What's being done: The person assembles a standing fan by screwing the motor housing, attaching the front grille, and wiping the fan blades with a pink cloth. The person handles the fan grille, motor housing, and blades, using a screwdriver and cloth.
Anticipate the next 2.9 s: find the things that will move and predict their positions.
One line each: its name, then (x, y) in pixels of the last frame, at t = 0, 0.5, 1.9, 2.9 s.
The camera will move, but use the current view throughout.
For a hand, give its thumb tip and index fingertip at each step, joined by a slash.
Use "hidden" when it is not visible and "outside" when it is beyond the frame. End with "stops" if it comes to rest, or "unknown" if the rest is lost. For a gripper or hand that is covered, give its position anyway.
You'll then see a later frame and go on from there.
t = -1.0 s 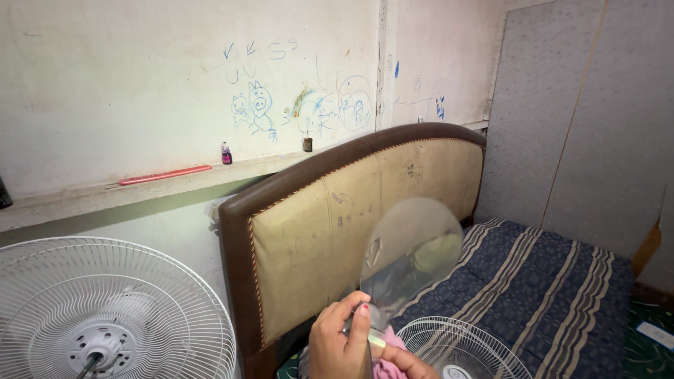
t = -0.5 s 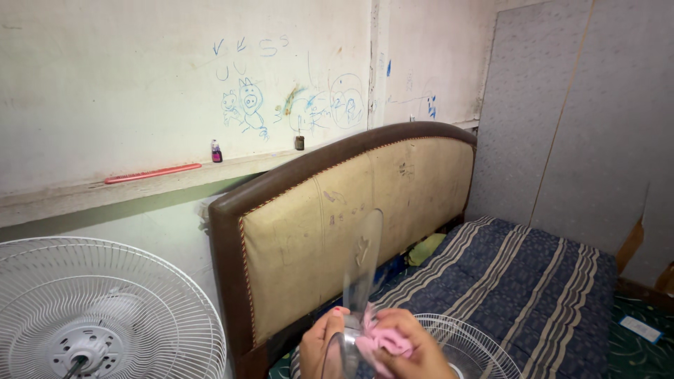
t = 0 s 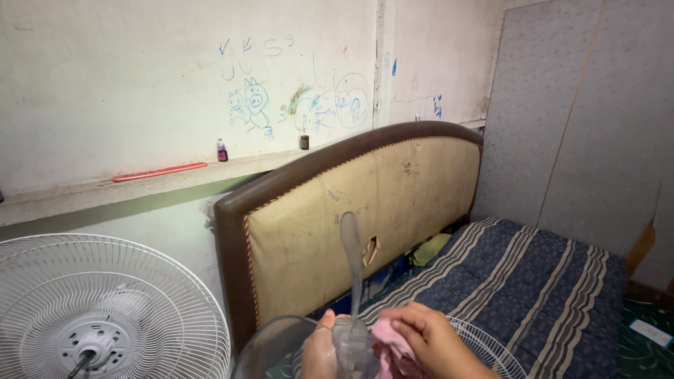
transparent plastic fan blades: (351, 339) (346, 336) (326, 317) (327, 325)
pink cloth: (392, 347) (373, 345) (365, 350) (351, 326)
left hand: (328, 312)/(351, 320) (316, 314)/(339, 313) (299, 291)/(320, 291) (303, 299)/(326, 301)
right hand: (394, 324)/(388, 318) (374, 344)/(371, 345) (373, 326)/(388, 318) (358, 335)/(352, 317)

